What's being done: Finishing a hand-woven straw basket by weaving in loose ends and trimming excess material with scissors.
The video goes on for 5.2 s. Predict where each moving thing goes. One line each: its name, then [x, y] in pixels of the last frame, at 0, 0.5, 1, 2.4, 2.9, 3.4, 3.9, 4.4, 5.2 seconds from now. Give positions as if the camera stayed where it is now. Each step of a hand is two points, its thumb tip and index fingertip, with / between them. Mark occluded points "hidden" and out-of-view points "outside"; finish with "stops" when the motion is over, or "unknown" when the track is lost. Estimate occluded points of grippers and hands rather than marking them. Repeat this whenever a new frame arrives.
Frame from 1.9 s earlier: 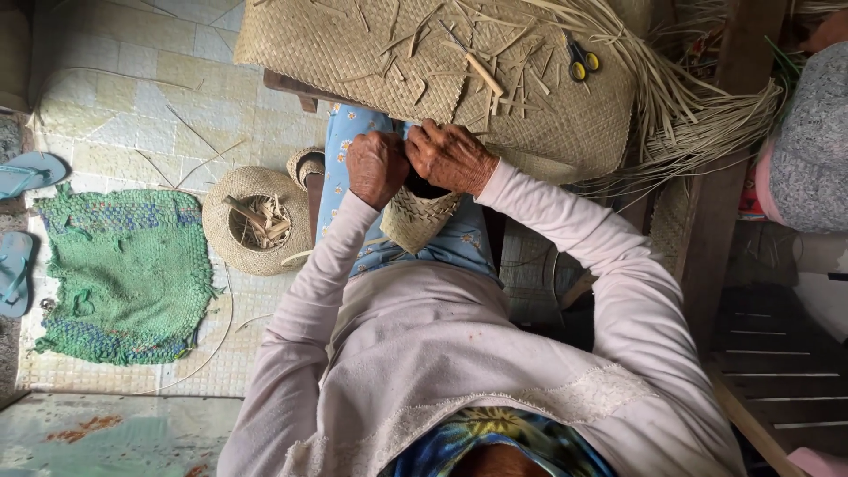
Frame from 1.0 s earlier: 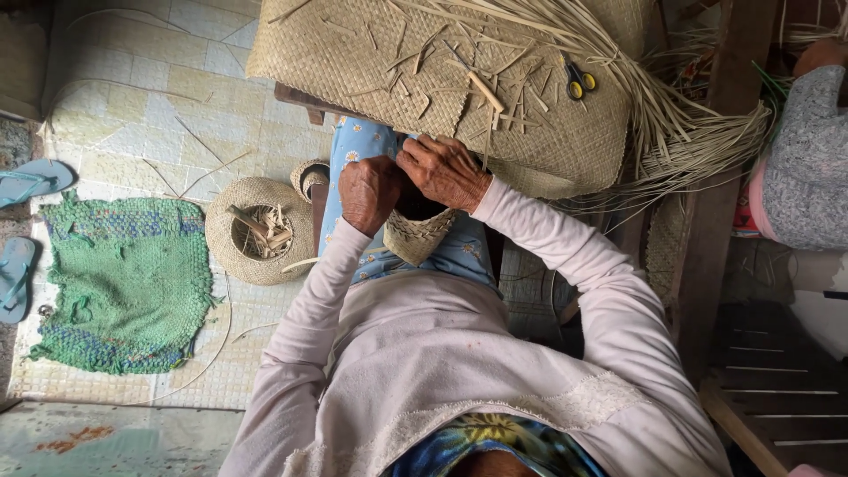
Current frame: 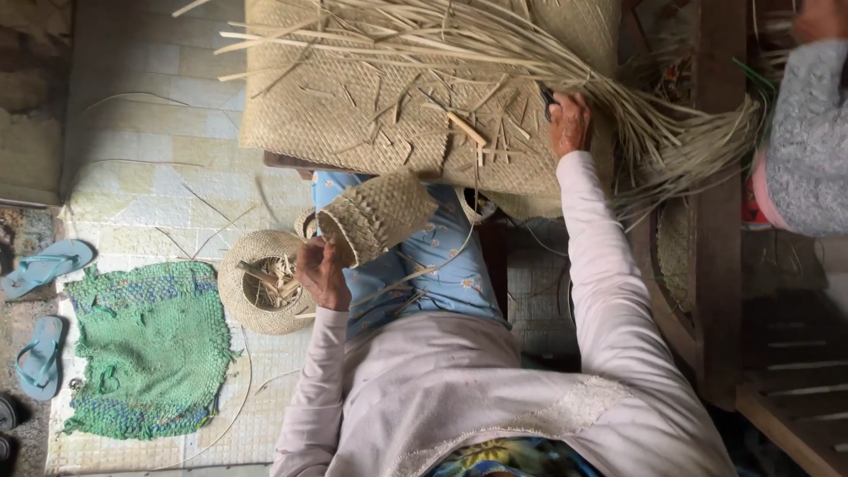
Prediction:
small cylindrical woven straw basket: [378, 216] [381, 220] [365, 235] [364, 232] [365, 235] [365, 226] [364, 225] [366, 229] [376, 238]
black and yellow scissors: [547, 98] [550, 104] [541, 192] [381, 307] [375, 306] [376, 302] [378, 303] [376, 300] [404, 310]
left hand: [330, 239]/[326, 245] [340, 251]/[323, 233] [321, 241]/[312, 242] [330, 265]/[331, 268] [339, 273]/[340, 276] [341, 273]/[342, 277] [346, 272]/[347, 278] [347, 276]/[349, 282] [297, 274]/[307, 285]
right hand: [552, 99]/[554, 95] [554, 116]/[555, 101] [535, 222]/[524, 197] [399, 310]/[391, 326] [389, 309]/[383, 320] [390, 307]/[385, 313] [395, 312]/[390, 313] [392, 307]/[387, 310] [419, 321]/[407, 318]

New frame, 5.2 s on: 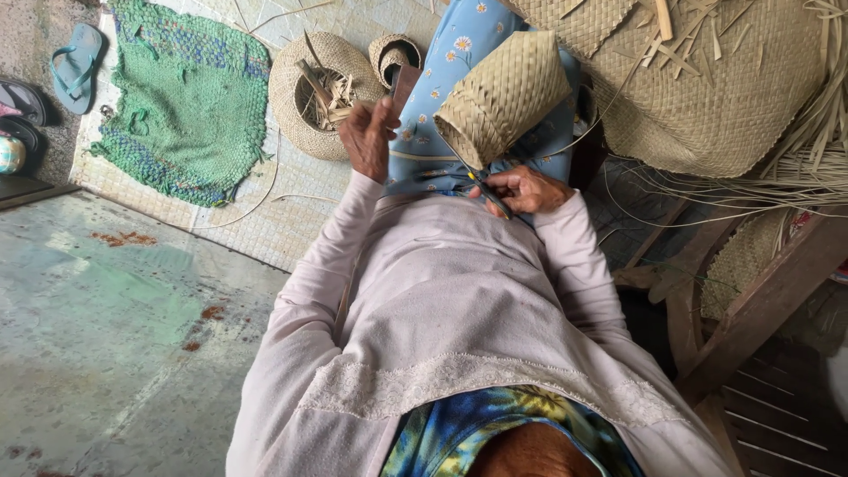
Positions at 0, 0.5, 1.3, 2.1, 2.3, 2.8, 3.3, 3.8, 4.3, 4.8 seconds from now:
small cylindrical woven straw basket: [504, 98] [504, 98] [512, 70] [483, 47] [491, 56] [512, 102] [516, 98] [493, 93] [506, 78] [508, 57]
black and yellow scissors: [485, 189] [656, 138] [753, 40] stops
long straw strip: [556, 155] [556, 155] [556, 155] [556, 155] [497, 185] [506, 189] [570, 179] [535, 146] [531, 126] [536, 125]
right hand: [491, 208]/[477, 199] [629, 173]/[627, 141] [747, 63]/[764, 37] [540, 168]/[536, 169] [523, 191]/[519, 191] [521, 185]/[512, 189] [538, 169]/[567, 133] [510, 134]/[540, 69] [534, 105]/[555, 43] [555, 132]/[556, 115]

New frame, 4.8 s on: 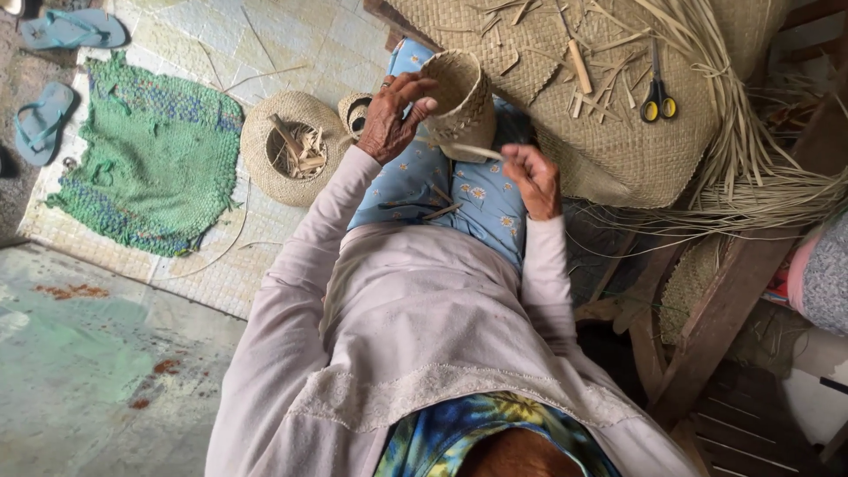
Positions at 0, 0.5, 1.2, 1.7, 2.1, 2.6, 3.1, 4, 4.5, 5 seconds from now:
long straw strip: [482, 152] [458, 193] [540, 180] [435, 157] [436, 146] [515, 175] [495, 167] [434, 128] [431, 161] [450, 159]
left hand: [435, 103]/[438, 86] [453, 169]/[451, 144] [378, 168]/[377, 169] [515, 222]/[531, 178] [511, 214]/[540, 190] [507, 181]/[520, 190] [457, 183]/[455, 189] [430, 120]/[452, 132] [427, 93]/[434, 103] [474, 177]/[463, 170]
right hand: [505, 167]/[504, 153] [475, 207]/[475, 215] [732, 218]/[749, 213] [518, 213]/[527, 222] [508, 226]/[510, 228] [566, 142]/[571, 145] [591, 153]/[607, 140] [455, 165]/[455, 183] [455, 179]/[454, 184] [471, 151]/[462, 159]

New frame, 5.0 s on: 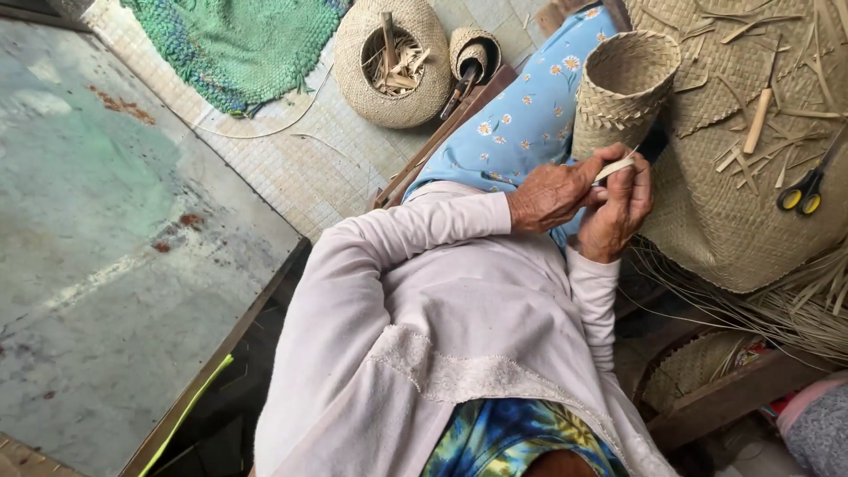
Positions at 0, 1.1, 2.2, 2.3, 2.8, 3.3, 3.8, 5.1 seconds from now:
small cylindrical woven straw basket: [623, 95] [623, 95] [604, 86] [589, 79] [594, 139] [597, 152] [569, 118] [583, 132]
long straw strip: [615, 167] [454, 42] [540, 107] [534, 102] [544, 170] [547, 182] [516, 142] [528, 160]
short straw offcut: hidden hidden hidden hidden hidden [617, 166] hidden [766, 167]
left hand: [613, 192]/[598, 177] [491, 51]/[492, 61] [578, 97]/[586, 101] [567, 87]/[576, 92] [567, 145]/[584, 108] [569, 161]/[599, 112] [543, 145]/[561, 120] [557, 165]/[556, 154]
right hand: [632, 166]/[609, 166] [802, 242]/[764, 184] [537, 207]/[580, 164] [519, 212]/[544, 179] [529, 198]/[541, 206] [635, 168]/[652, 178] [566, 169]/[585, 165] [744, 173]/[772, 155]

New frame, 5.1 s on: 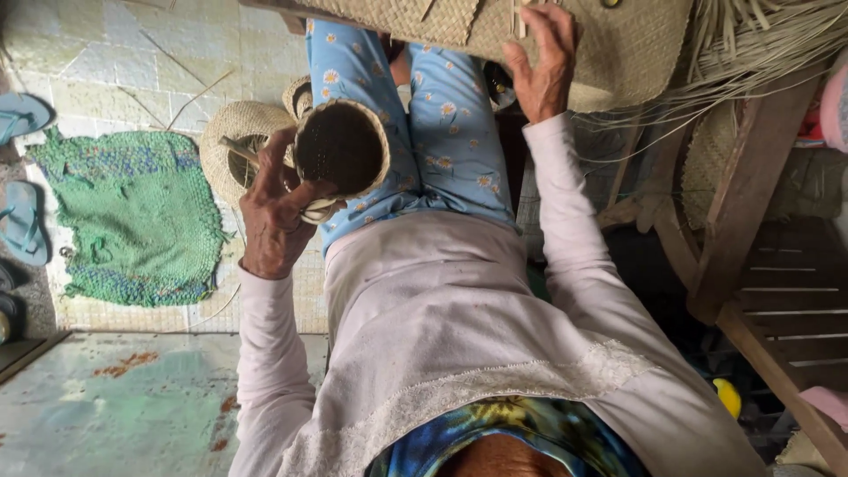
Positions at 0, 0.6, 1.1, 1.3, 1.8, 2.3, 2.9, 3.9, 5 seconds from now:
small cylindrical woven straw basket: [341, 150] [342, 136] [343, 158] [380, 186] [416, 209] [401, 207] [387, 205] [361, 146] [405, 170]
wooden-handled awl: hidden outside [489, 57] [466, 56] [404, 159] [362, 154] [343, 134] hidden hidden
long straw strip: [319, 211] [318, 201] [330, 219] [374, 245] [359, 221] [346, 201] [304, 140] hidden [361, 205]
short straw offcut: [521, 21] outside stops
left hand: [347, 191]/[336, 186] [344, 183]/[335, 170] [343, 196]/[335, 197] [372, 217]/[379, 219] [366, 189]/[368, 171] [332, 195]/[329, 186] [321, 126]/[334, 126] [317, 120]/[312, 145] [393, 209]/[396, 159]
right hand: [506, 46]/[516, 8] outside [499, 72]/[494, 87] [476, 75]/[467, 82] [403, 149]/[402, 145] [385, 142]/[378, 137] [378, 149]/[362, 129] [377, 126]/[365, 115] [410, 112]/[402, 112]

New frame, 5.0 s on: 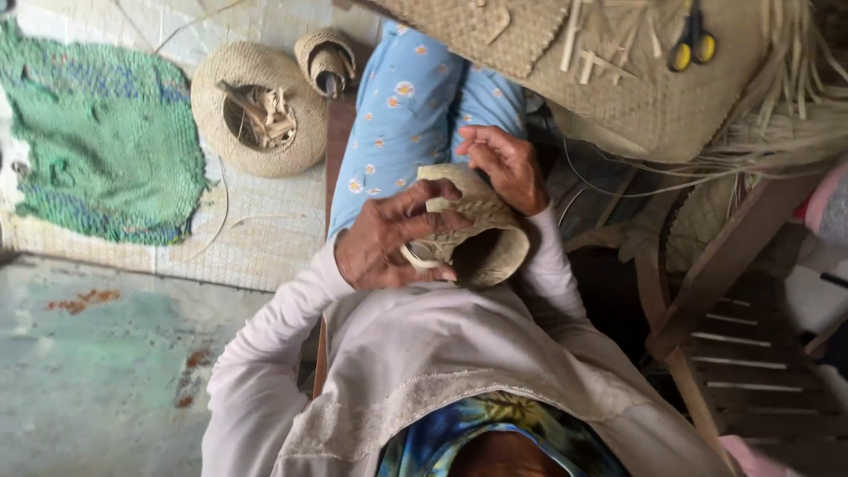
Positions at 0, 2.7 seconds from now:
small cylindrical woven straw basket: [470, 225] [505, 187]
long straw strip: [421, 257] [460, 171]
left hand: [453, 269]/[467, 218] [479, 162]/[493, 148]
right hand: [474, 145]/[463, 138] outside

